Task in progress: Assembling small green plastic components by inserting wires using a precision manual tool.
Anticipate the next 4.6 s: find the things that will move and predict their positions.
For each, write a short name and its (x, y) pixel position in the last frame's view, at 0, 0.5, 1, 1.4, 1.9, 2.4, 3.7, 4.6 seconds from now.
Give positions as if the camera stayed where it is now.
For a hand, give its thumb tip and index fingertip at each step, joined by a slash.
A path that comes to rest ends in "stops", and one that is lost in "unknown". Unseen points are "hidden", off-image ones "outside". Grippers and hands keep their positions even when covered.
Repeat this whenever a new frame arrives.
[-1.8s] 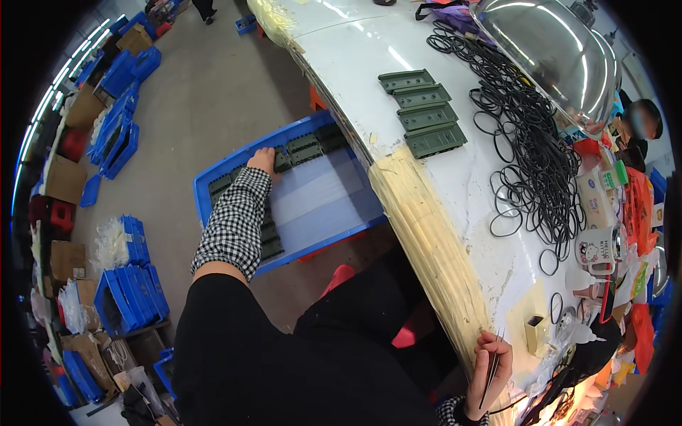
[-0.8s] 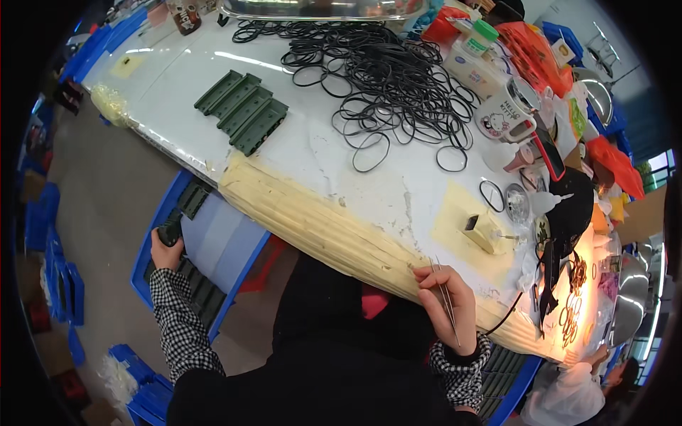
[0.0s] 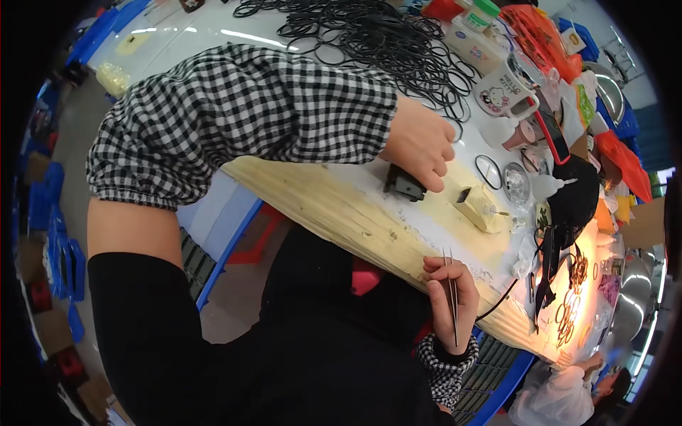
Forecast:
metal tweezers: (452, 297) (459, 289) (442, 288) (443, 294) (442, 292) (445, 293) (443, 295) (545, 377)
large stack of green plastic hulls: (406, 179) (422, 162) stops
small stack of green plastic hulls: (204, 266) (204, 266) (201, 263) (203, 268) (203, 266) (204, 262) (198, 262) (398, 167)
left hand: (419, 164)/(429, 175) (234, 169)/(221, 164) (207, 264)/(195, 249) (213, 279)/(203, 258) (211, 279)/(204, 259) (212, 271)/(207, 268) (202, 269)/(189, 255) (346, 129)/(374, 141)
right hand: (427, 284)/(434, 276) (439, 274)/(442, 268) (419, 271)/(425, 263) (420, 276)/(425, 268) (421, 276)/(423, 269) (422, 277)/(426, 271) (414, 286)/(421, 279) (564, 361)/(558, 349)

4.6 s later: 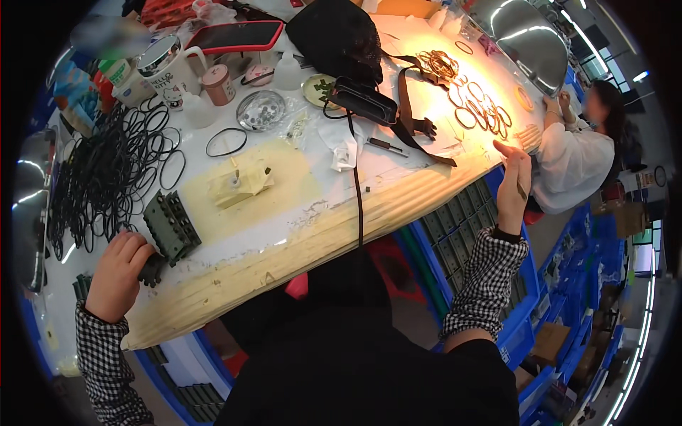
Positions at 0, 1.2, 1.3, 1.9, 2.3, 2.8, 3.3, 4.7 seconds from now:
metal tweezers: (519, 183) hidden hidden (519, 122) hidden hidden hidden (365, 192)
small stack of green plastic hulls: (150, 267) (147, 248) stops
green plastic tank hull: hidden (135, 253) (132, 257) (102, 297) (192, 289) (183, 290) (184, 292) (247, 254)
black rubber track loop: hidden hidden hidden hidden hidden hidden (503, 107) (303, 217)
left hand: (134, 269)/(147, 253) (137, 265)/(117, 248) (134, 270)/(113, 253) (106, 312)/(97, 265) (205, 321)/(175, 230) (181, 314)/(168, 246) (179, 305)/(169, 252) (246, 262)/(273, 217)
right hand: (517, 151)/(499, 147) (505, 124)/(508, 126) (505, 124)/(508, 126) (510, 122)/(511, 123) (462, 112)/(462, 113) (486, 107)/(489, 109) (501, 106)/(504, 106) (318, 197)/(317, 190)

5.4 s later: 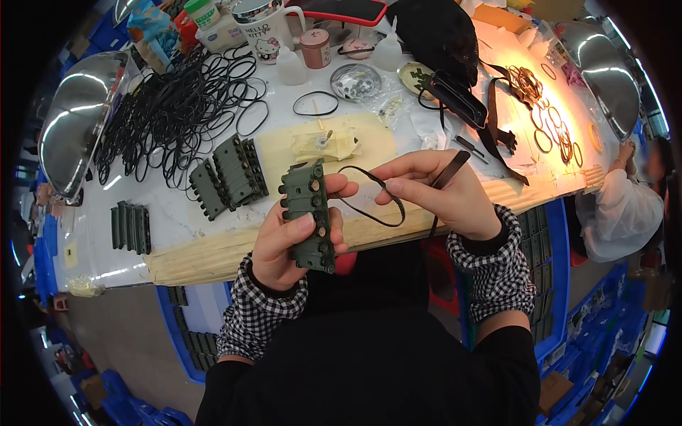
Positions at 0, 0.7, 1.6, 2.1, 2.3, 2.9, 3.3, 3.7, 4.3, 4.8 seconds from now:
metal tweezers: (443, 178) (441, 177) (424, 228) (439, 212) (437, 214) (428, 192) (419, 186) (418, 182) (421, 179) (422, 196)
green plastic tank hull: (309, 216) (312, 229) (289, 222) (292, 222) (297, 224) (302, 223) (286, 229) (283, 229) (296, 238) (330, 245)
black rubber track loop: (372, 197) (368, 203) (348, 201) (355, 192) (356, 193) (376, 203) (353, 205) (350, 205) (353, 203) (356, 186)
left hand: (308, 217)/(338, 173) (315, 236)/(345, 191) (285, 225)/(318, 168) (293, 220)/(316, 163) (300, 223)/(322, 165) (312, 227)/(328, 181) (277, 229)/(318, 181) (270, 227)/(310, 179) (298, 242)/(322, 183) (341, 256)/(359, 209)
right hand: (392, 187)/(376, 174) (389, 189)/(370, 174) (371, 234)/(378, 222) (387, 213)/(388, 203) (383, 214)/(381, 189) (377, 183)/(374, 173) (369, 180)/(370, 179) (367, 184)/(365, 186) (369, 189)/(357, 174) (371, 185)/(356, 173)

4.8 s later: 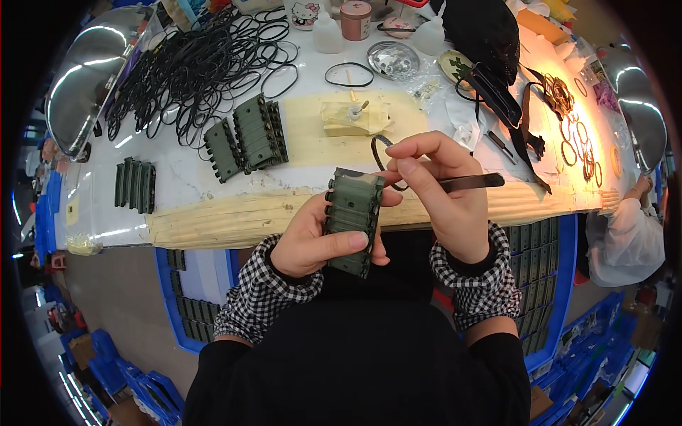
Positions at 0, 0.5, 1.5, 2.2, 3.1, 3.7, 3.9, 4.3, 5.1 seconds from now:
metal tweezers: (456, 184) (442, 203) (425, 191) (424, 183) (422, 204) (421, 205) (418, 208) (417, 207) (402, 228)
green plastic tank hull: (352, 222) (331, 222) (346, 202) (344, 204) (340, 201) (347, 209) (347, 206) (345, 203) (337, 197)
black rubber track loop: (389, 163) (380, 196) (363, 191) (357, 196) (351, 190) (345, 190) (346, 184) (345, 182) (338, 183)
left hand: (363, 235)/(386, 188) (339, 236)/(373, 187) (344, 196)/(359, 172) (346, 199)/(357, 177) (342, 194)/(352, 172) (342, 192)/(366, 176) (341, 191)/(357, 172) (337, 191)/(355, 171) (332, 187)/(346, 167)
right hand: (405, 164)/(391, 149) (399, 183)/(385, 167) (373, 176)/(374, 174) (376, 183)/(376, 180) (374, 184)/(370, 168) (375, 188)/(371, 177) (372, 192)/(373, 176) (370, 191)/(368, 174) (367, 195)/(360, 169)

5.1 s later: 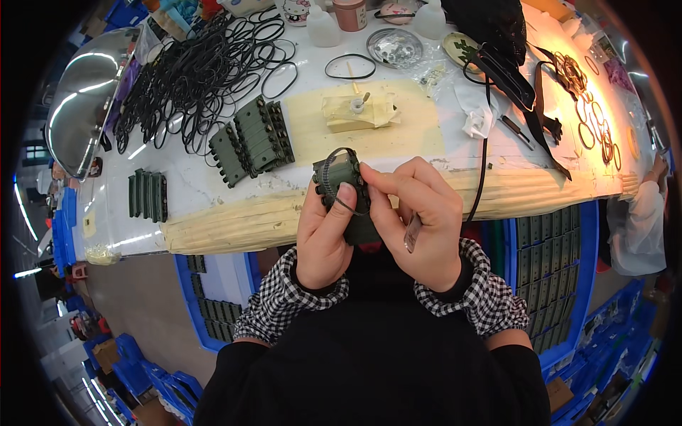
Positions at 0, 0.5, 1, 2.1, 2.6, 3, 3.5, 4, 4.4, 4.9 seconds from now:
metal tweezers: (413, 226) (433, 219) (438, 213) (432, 224) (416, 243) (413, 245) (419, 226) (431, 206) (416, 206) (400, 223)
green plastic tank hull: (344, 196) (349, 208) (350, 209) (331, 194) (335, 198) (336, 201) (319, 193) (345, 189) (341, 191) (336, 188)
black rubber track loop: (343, 182) (327, 183) (332, 186) (356, 197) (342, 195) (341, 196) (342, 193) (364, 188) (358, 196) (354, 175)
left hand: (338, 187)/(352, 164) (326, 188)/(366, 179) (336, 193)/(369, 188) (346, 200)/(352, 164) (340, 201)/(356, 159) (339, 200)/(355, 163) (339, 200)/(339, 166) (353, 192)/(352, 165) (350, 191)/(350, 164) (349, 189)/(352, 158)
right hand: (375, 193)/(364, 166) (380, 194)/(365, 172) (384, 189)/(366, 174) (376, 192)/(377, 179) (373, 201)/(364, 178) (372, 204)/(364, 184) (371, 192)/(371, 173) (376, 189)/(377, 186) (367, 187)/(374, 205) (357, 193)/(373, 200)

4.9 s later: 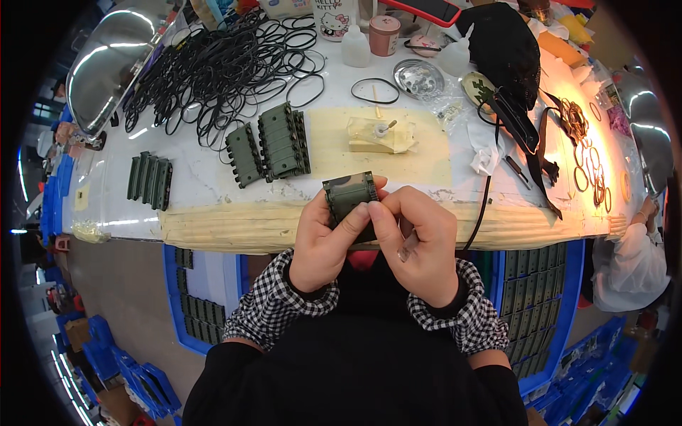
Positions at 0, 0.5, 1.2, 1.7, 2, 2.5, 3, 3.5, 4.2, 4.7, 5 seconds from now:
metal tweezers: (408, 245) (371, 248) (365, 265) (377, 266) (372, 272) (367, 278) (364, 282) (410, 291) (403, 290) (415, 276) (410, 276)
green plastic tank hull: (352, 204) (352, 192) (338, 199) stops
black rubber track loop: (371, 195) (367, 176) (354, 188) (355, 192) (351, 195) (348, 199) (347, 200) (346, 212) (340, 209) (345, 208) (350, 202)
left hand: (365, 208)/(370, 178) (346, 167)/(374, 161) (337, 185)/(359, 186) (337, 184)/(357, 191) (334, 182)/(359, 192) (327, 193)/(355, 198) (326, 194)/(352, 196) (311, 177)/(340, 178) (306, 175)/(334, 175) (307, 173)/(335, 169) (311, 167)/(333, 160)
right hand: (372, 212)/(386, 221) (363, 206)/(372, 204) (352, 221)/(362, 222) (357, 223)/(368, 222) (354, 228)/(367, 229) (349, 233)/(365, 235) (344, 236)/(361, 236) (367, 262)/(379, 248) (364, 253)/(369, 238) (376, 255)/(381, 240) (381, 248)/(383, 237)

